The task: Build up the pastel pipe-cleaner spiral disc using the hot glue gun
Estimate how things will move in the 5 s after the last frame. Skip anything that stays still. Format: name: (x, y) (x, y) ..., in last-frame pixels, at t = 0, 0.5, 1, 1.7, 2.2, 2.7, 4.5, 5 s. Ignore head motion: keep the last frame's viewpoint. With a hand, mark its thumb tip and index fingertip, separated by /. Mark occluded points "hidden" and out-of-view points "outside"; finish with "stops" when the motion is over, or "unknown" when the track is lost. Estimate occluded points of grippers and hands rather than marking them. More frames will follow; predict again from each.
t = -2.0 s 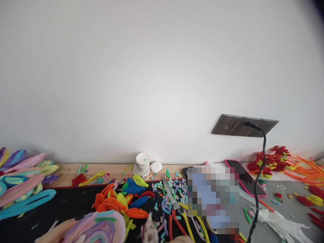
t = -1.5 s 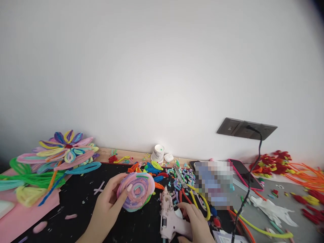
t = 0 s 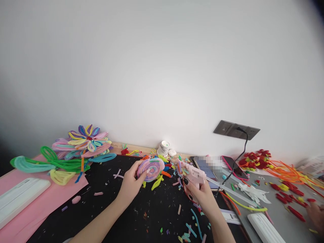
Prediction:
pink hot glue gun: (191, 173) (181, 183) (181, 184) (181, 184) (184, 182) stops
left hand: (148, 169)/(148, 163) (150, 177)/(155, 169) stops
right hand: (186, 181)/(185, 176) (175, 186)/(173, 186) (175, 187)/(173, 186) (175, 188)/(171, 185) (177, 185)/(174, 184) (178, 183)/(176, 182) (179, 184)/(175, 185) (178, 185)/(176, 191)

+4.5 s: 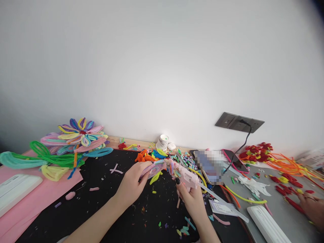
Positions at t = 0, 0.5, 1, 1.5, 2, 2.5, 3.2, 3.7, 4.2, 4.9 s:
left hand: (148, 171)/(153, 164) (147, 171)/(152, 164) (147, 170)/(153, 164) (148, 171)/(154, 164) (146, 170)/(151, 163) (146, 170)/(151, 163) (145, 168)/(148, 161) (144, 168)/(146, 160) (143, 167)/(144, 158) (142, 166)/(141, 157)

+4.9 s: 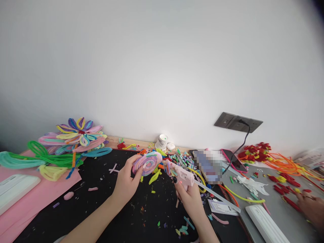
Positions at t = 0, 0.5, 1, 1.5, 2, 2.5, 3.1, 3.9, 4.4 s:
pastel pipe-cleaner spiral disc: (147, 163) (137, 156) (136, 156) (148, 166) (151, 170) (152, 174) stops
pink hot glue gun: (181, 173) (175, 176) (167, 187) (168, 190) stops
left hand: (141, 165)/(140, 156) (135, 156)/(128, 149) (135, 155)/(127, 149) (144, 164)/(141, 153) (146, 169)/(146, 158) (147, 171)/(150, 161) (148, 172)/(151, 163) stops
right hand: (175, 180)/(171, 179) (174, 183)/(173, 183) (176, 197)/(171, 182) (191, 160)/(186, 161) (190, 152)/(187, 151) (183, 158)/(180, 157) (181, 161)/(183, 161) (182, 161)/(181, 161) (185, 159)/(184, 159)

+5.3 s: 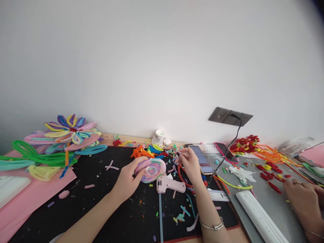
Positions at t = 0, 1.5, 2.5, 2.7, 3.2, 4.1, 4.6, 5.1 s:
short light-blue pipe-cleaner piece: (178, 153) (161, 146) (161, 142) (162, 143) (159, 149) (162, 147) (161, 148) (154, 154)
left hand: (145, 167)/(148, 160) (142, 165)/(144, 158) (140, 163)/(142, 156) (140, 164)/(142, 156) (141, 164)/(143, 157) stops
right hand: (179, 153)/(181, 152) (165, 148)/(159, 147) (163, 144)/(161, 142) (164, 142)/(163, 144) (162, 151)/(159, 152) (166, 151)/(163, 151) (164, 149)/(161, 151) (157, 153)/(154, 156)

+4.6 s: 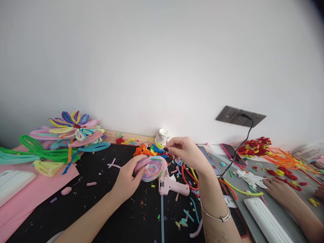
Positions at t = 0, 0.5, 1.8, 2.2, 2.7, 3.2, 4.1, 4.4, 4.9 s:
short light-blue pipe-cleaner piece: (165, 148) (157, 155) (158, 154) (157, 155) (157, 156) (158, 159) (157, 159) (157, 159) (153, 154)
right hand: (168, 150)/(165, 151) (161, 153)/(157, 157) (161, 152)/(157, 157) (162, 154)/(158, 156) (163, 154)/(159, 157) (164, 156)/(161, 159) (164, 155)/(163, 161) (163, 154)/(160, 160) (160, 156)/(153, 153)

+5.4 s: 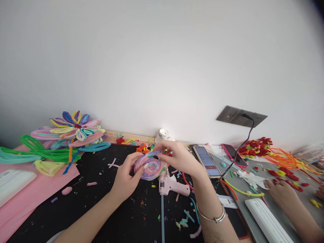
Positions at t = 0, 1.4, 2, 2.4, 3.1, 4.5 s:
short light-blue pipe-cleaner piece: (153, 153) (158, 161) (158, 159) (158, 161) (157, 159) (156, 159)
left hand: (144, 164)/(142, 155) (146, 169)/(149, 161) stops
right hand: (159, 155)/(153, 152) (162, 156)/(160, 160) (161, 154)/(158, 156) (161, 155)/(158, 159) (159, 154)/(159, 159) (158, 155)/(155, 161)

